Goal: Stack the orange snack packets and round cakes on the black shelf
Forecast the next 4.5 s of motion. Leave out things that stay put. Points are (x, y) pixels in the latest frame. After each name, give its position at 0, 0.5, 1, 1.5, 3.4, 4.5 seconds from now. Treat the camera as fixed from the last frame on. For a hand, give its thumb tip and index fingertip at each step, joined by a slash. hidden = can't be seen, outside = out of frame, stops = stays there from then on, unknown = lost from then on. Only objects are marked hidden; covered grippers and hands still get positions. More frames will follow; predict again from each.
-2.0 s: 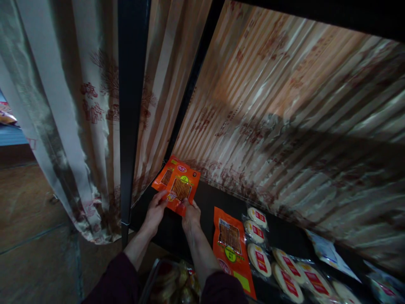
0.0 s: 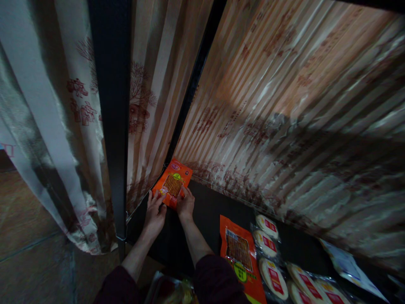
left hand: (163, 205)/(167, 195) (166, 208)/(168, 194) (167, 208)/(169, 195) (171, 214)/(176, 205) outside outside
right hand: (182, 195)/(180, 186) (178, 196)/(179, 187) (176, 196)/(177, 186) (181, 205)/(178, 196) outside outside

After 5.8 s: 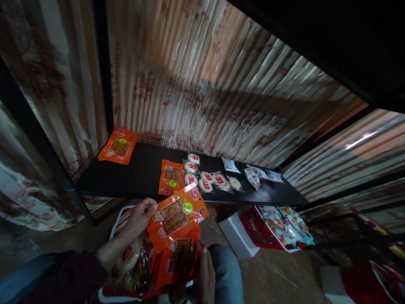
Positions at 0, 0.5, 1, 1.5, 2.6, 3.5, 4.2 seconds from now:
orange snack packet: (177, 216) (173, 199) (165, 187) (161, 179) (155, 170) (137, 172) (140, 163)
left hand: (159, 205)/(157, 210) (155, 197)/(153, 201) (151, 193)/(151, 193) (149, 182)/(147, 184) (150, 182)/(147, 173) (129, 174)/(137, 171) unknown
right hand: (202, 252)/(200, 242) (179, 213)/(175, 209) (173, 197)/(172, 197) (167, 190)/(169, 186) (161, 182)/(164, 174) (143, 183)/(143, 176) (126, 189)/(144, 167)

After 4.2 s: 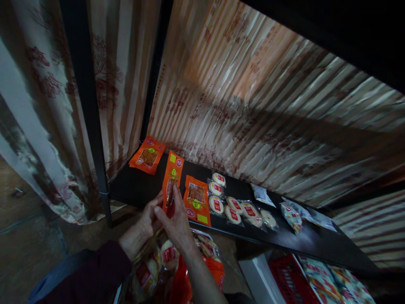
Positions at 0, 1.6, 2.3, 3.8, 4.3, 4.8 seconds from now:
orange snack packet: (171, 182) (164, 178) (161, 170) (149, 155) stops
right hand: (157, 208)/(174, 185) (170, 184)/(169, 182) (164, 181)/(166, 177) (155, 163)/(156, 161) stops

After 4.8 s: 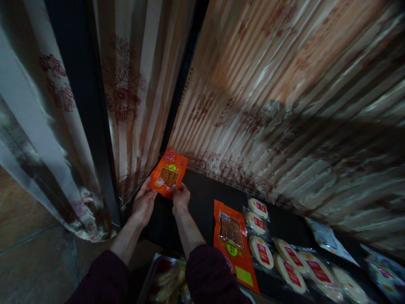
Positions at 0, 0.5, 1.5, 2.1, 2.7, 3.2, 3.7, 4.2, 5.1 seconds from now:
left hand: (156, 191)/(151, 177) (156, 189)/(153, 176) (156, 191)/(155, 180) (161, 199)/(161, 186) (167, 205)/(171, 196) (173, 210)/(179, 199) (186, 241)/(195, 227) (211, 298)/(219, 288) outside
right hand: (174, 185)/(173, 182) (175, 187)/(176, 180) (176, 188)/(182, 180) (176, 190)/(182, 181) (175, 191)/(179, 181) (181, 194)/(180, 186) (193, 215)/(189, 207) (211, 248)/(206, 235) outside

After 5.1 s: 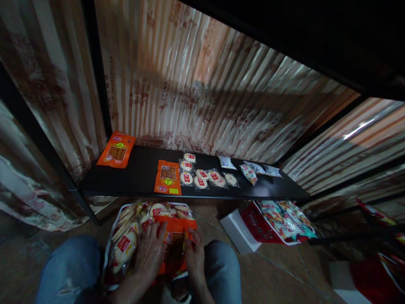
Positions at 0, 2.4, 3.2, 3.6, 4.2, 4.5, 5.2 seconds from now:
orange snack packet: (173, 246) (165, 210) (160, 209) (159, 206) (159, 202) (158, 201) (148, 195)
left hand: (159, 242)/(165, 224) (144, 214)/(142, 211) (144, 214)/(144, 212) (146, 214)/(145, 213) (146, 212)/(146, 209) (147, 211)/(143, 203) (142, 208)/(144, 197)

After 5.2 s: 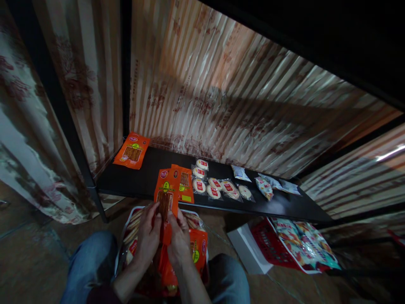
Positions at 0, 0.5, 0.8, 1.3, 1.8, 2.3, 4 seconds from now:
orange snack packet: (166, 203) (158, 198) (153, 194) (149, 202) (150, 202) (148, 202) (170, 195)
right hand: (169, 212)/(170, 204) (153, 210)/(158, 197) (149, 215)/(155, 200) (157, 215)/(156, 205) (164, 212)/(161, 205) (160, 213)/(158, 202) (177, 206)/(172, 201)

